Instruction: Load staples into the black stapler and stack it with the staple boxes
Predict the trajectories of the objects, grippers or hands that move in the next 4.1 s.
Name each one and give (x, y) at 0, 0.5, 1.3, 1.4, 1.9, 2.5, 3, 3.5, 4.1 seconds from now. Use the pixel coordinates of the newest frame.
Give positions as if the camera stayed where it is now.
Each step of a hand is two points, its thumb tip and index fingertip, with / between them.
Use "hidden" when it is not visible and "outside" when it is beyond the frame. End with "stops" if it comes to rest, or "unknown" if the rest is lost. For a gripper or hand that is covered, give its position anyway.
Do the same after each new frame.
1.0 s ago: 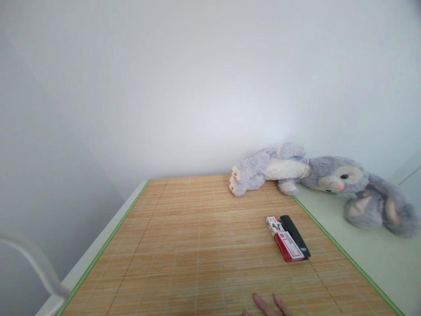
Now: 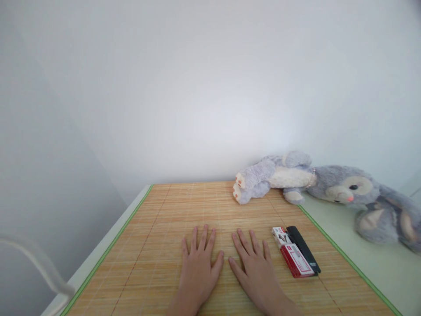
black stapler: (304, 249) (304, 249) (304, 249) (304, 249) (304, 249) (304, 249) (304, 249) (303, 249) (236, 259)
left hand: (219, 254)/(217, 231) (226, 257)/(218, 231) (224, 258)/(216, 231) (224, 257)/(217, 231) (225, 258)/(220, 232) (227, 257)/(221, 232) (226, 256)/(221, 233) (288, 255)/(272, 236) unknown
right hand: (231, 258)/(233, 235) (231, 257)/(235, 234) (236, 258)/(239, 234) (236, 257)/(240, 233) (236, 258)/(239, 234) (236, 257)/(239, 233) (240, 258)/(239, 235) (314, 247)/(308, 234) (235, 253)/(235, 239)

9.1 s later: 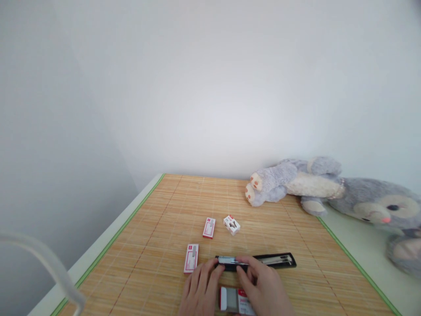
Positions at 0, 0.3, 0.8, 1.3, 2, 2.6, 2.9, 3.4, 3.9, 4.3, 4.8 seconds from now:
black stapler: (255, 262) (255, 261) (254, 262) (254, 262) (254, 262) (254, 262) (255, 263) (229, 262) (245, 256) (247, 255) (255, 244)
large red and white staple box: (238, 301) (238, 301) (234, 298) (235, 302) (249, 302) (238, 300) (238, 300) (238, 300) (215, 290) (205, 264) (216, 259)
small white staple box with red border: (191, 258) (191, 258) (191, 258) (191, 258) (191, 258) (191, 258) (191, 258) (191, 258) (192, 256) (195, 255) (207, 254)
left hand: (224, 294)/(221, 266) (217, 287)/(221, 265) outside/(227, 287) outside/(227, 293) outside/(231, 290) outside/(229, 268) outside/(228, 269) unknown
right hand: (236, 267)/(232, 262) (229, 265)/(228, 264) (241, 298)/(235, 298) (244, 307)/(237, 309) outside/(263, 302) (289, 273)/(278, 243) (285, 265)/(278, 255) (229, 271)/(226, 261) (243, 257)/(244, 255) (243, 257)/(246, 256) (253, 238)/(251, 220)

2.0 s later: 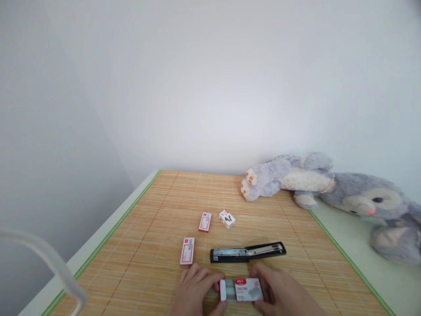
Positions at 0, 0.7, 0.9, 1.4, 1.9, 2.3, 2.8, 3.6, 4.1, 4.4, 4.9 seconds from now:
black stapler: (248, 254) (249, 253) (249, 254) (224, 253) (240, 248) (241, 247) (249, 236) (260, 264) (239, 246) (218, 248) (221, 245)
large red and white staple box: (242, 290) (232, 289) (232, 289) (232, 289) (211, 280) (201, 256) (211, 251) (213, 245) (213, 245) (209, 247) (212, 244)
small white staple box with red border: (187, 250) (187, 250) (187, 250) (187, 250) (188, 249) (191, 248) (203, 247) (200, 241) (201, 241) (196, 242) hidden
small white box with black picture: (227, 219) (227, 219) (227, 219) (227, 219) (227, 219) (227, 219) (227, 219) (215, 226) (214, 230) (211, 228) (210, 227)
left hand: (218, 305)/(226, 279) (236, 308)/(224, 260) (237, 304)/(224, 261) unknown
right hand: (266, 306)/(256, 289) (281, 262)/(271, 235) (276, 255)/(271, 245) (224, 262)/(222, 253) (237, 249)/(239, 247) (238, 249)/(241, 248) (247, 231)/(245, 214) (220, 230)/(220, 220) (238, 251)/(240, 254) (225, 279)/(221, 260) (220, 264)/(219, 238)

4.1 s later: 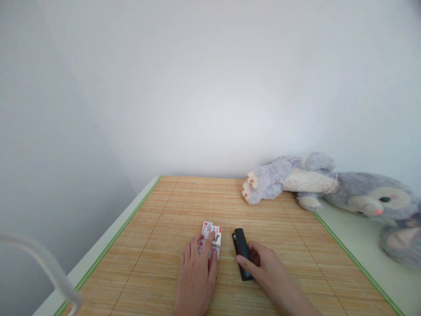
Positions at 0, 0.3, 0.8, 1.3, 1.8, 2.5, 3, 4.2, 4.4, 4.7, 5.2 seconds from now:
black stapler: (242, 253) (220, 256) (223, 252) (227, 253) (191, 251) (175, 250) stops
large red and white staple box: (215, 253) (211, 254) (213, 251) (212, 255) hidden hidden hidden (163, 259) stops
small white staple box with red border: (202, 248) (197, 250) hidden hidden hidden hidden hidden (152, 259) stops
small white staple box with red border: (207, 230) (203, 231) (203, 230) (200, 232) (174, 233) (162, 232) stops
small white box with black picture: (216, 236) (212, 235) (212, 234) (210, 235) (183, 235) (171, 233) stops
left hand: (212, 252)/(215, 232) (207, 253)/(210, 233) (209, 255)/(215, 232) (208, 254)/(215, 233) (178, 254)/(186, 234) (164, 252)/(172, 233) (164, 251)/(173, 232) unknown
right hand: (241, 258)/(243, 261) (228, 289)/(223, 268) (222, 273)/(221, 245) (231, 282)/(229, 259) (196, 279)/(192, 260) (178, 279)/(176, 253) (181, 279)/(179, 249) (242, 270)/(249, 242) unknown

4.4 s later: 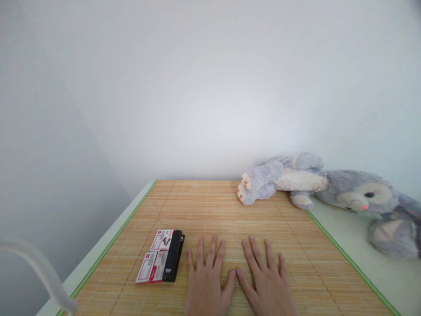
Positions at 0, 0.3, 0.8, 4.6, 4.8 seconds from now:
large red and white staple box: (159, 266) (159, 266) (159, 266) (238, 298) (248, 293)

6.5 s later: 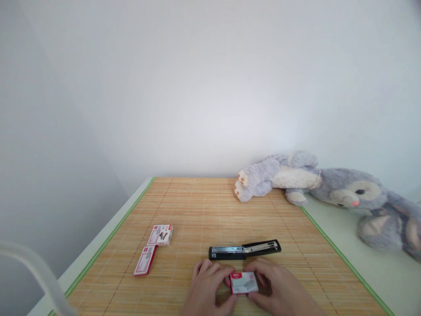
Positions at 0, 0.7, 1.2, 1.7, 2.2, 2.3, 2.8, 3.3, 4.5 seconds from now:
black stapler: (245, 250) (242, 252) (240, 252) (242, 252) (237, 253) (229, 253) (236, 244) (256, 249) (246, 249)
large red and white staple box: (244, 282) (237, 281) (237, 281) (237, 281) (237, 281) (237, 281) (237, 281) (234, 267) (234, 252)
left hand: (233, 304)/(238, 277) (220, 268)/(219, 252) (219, 267)/(219, 252) (219, 266)/(219, 251) (219, 266)/(220, 253) (219, 266)/(219, 252) (211, 270)/(221, 248) (234, 286)/(240, 253) (150, 269)/(144, 259)
right hand: (256, 295)/(247, 282) (231, 253)/(231, 259) (233, 252)/(233, 252) (237, 255)/(235, 252) (252, 251)/(249, 246) (239, 253)/(238, 248) (237, 249)/(236, 246) (254, 246)/(254, 246) (252, 246)/(247, 242)

